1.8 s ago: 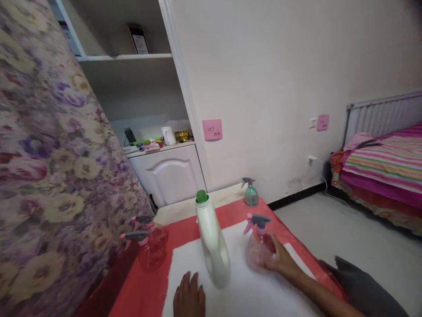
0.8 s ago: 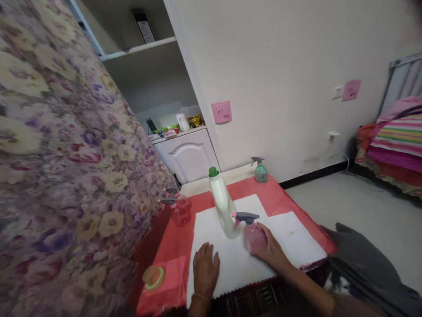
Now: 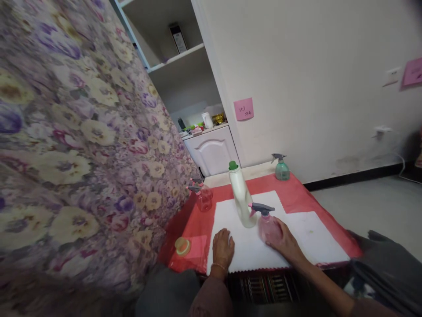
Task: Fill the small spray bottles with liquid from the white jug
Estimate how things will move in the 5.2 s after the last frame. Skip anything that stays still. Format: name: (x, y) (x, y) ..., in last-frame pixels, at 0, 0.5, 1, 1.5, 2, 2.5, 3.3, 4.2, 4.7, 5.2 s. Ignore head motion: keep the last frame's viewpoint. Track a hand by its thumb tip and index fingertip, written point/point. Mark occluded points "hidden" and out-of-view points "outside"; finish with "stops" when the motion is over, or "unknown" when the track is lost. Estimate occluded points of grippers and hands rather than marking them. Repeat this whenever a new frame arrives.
grey and pink trigger spray head: (262, 209) (264, 210) (265, 211) (257, 215) (261, 218) (260, 217) (260, 209) stops
left hand: (229, 238)/(230, 232) (229, 239)/(231, 233) (228, 242)/(231, 234) (255, 241)/(252, 229) (274, 238)/(266, 221) (258, 224)/(258, 214) (262, 211)/(268, 211) (261, 211)/(262, 212) (262, 211)/(260, 204) (262, 212)/(258, 205)
right hand: (269, 239)/(274, 218) (269, 240)/(275, 220) (271, 241)/(277, 220) (275, 235)/(273, 223) (271, 242)/(269, 225) (267, 249)/(265, 221) (267, 244)/(264, 216) (266, 230)/(264, 217) (261, 218)/(264, 221) (259, 217)/(261, 215)

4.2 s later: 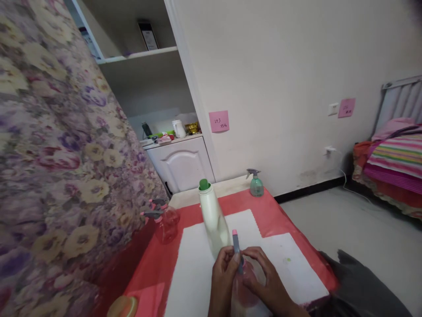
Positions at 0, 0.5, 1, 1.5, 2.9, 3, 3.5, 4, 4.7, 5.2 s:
grey and pink trigger spray head: (237, 249) (238, 249) (237, 251) (238, 248) (236, 249) (236, 248) (234, 251) (230, 259) (221, 252) (217, 254)
left hand: (239, 252)/(240, 251) (240, 251)/(237, 238) (239, 252)/(235, 238) (239, 251)/(236, 239) (239, 250)/(233, 237) (238, 250)/(233, 237) (233, 255)/(231, 241) (242, 271)/(238, 256) (233, 261)/(229, 249) (232, 261)/(224, 244)
right hand: (245, 277)/(242, 256) (239, 260)/(243, 264) (236, 261)/(238, 256) (240, 263)/(237, 260) (239, 268)/(236, 257) (239, 268)/(237, 258) (242, 302)/(238, 253) unknown

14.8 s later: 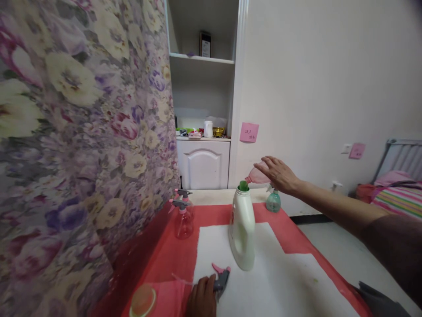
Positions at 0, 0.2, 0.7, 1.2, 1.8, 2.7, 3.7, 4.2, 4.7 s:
translucent pink spray bottle: (260, 174) (260, 174) (256, 174) (253, 176) (253, 180) (290, 270) (275, 279) (274, 280) (277, 281)
grey and pink trigger spray head: (222, 279) (222, 279) (222, 279) (222, 279) (222, 279) (221, 277) (246, 258) (264, 245) (282, 242)
right hand: (274, 174)/(256, 165) (272, 171)/(254, 165) (261, 171)/(249, 167) (259, 174)/(241, 170) (259, 179)/(244, 174) (289, 285)/(285, 246) (280, 299)/(277, 260) (277, 303)/(277, 259) (278, 307)/(276, 259)

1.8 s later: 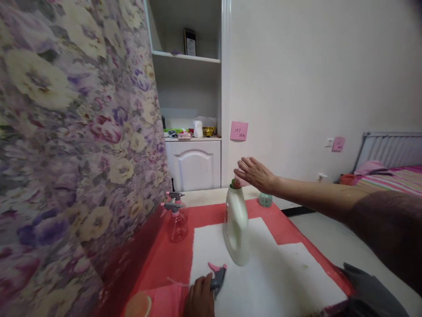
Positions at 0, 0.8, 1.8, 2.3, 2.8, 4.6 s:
translucent pink spray bottle: (244, 178) (282, 261) (269, 271) (268, 273) (271, 273) (284, 257)
grey and pink trigger spray head: (218, 276) (217, 276) (239, 255) (256, 240) (273, 236) (272, 237)
right hand: (250, 176)/(235, 173) (281, 275)/(277, 239) (274, 290)/(271, 253) (272, 294)/(270, 252) (273, 297)/(270, 253) (272, 255)/(276, 251)

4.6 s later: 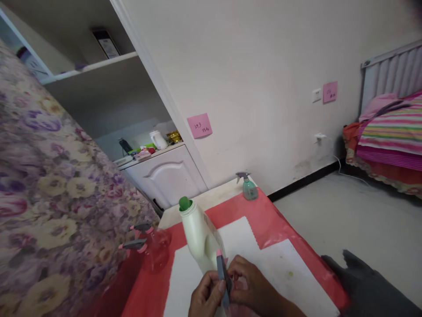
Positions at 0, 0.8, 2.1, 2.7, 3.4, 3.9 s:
translucent pink spray bottle: (241, 298) (241, 304) (243, 306) (243, 307) (243, 310) (244, 306)
left hand: (225, 279)/(225, 287) (228, 282)/(227, 290) (228, 281)/(229, 285) (229, 282)/(229, 287) (230, 284)/(230, 288) (228, 285)/(230, 280)
right hand: (225, 301)/(231, 291) (226, 294)/(229, 287) (229, 295)/(231, 284) (228, 299)/(226, 292) (229, 300)/(226, 291) outside/(233, 276)

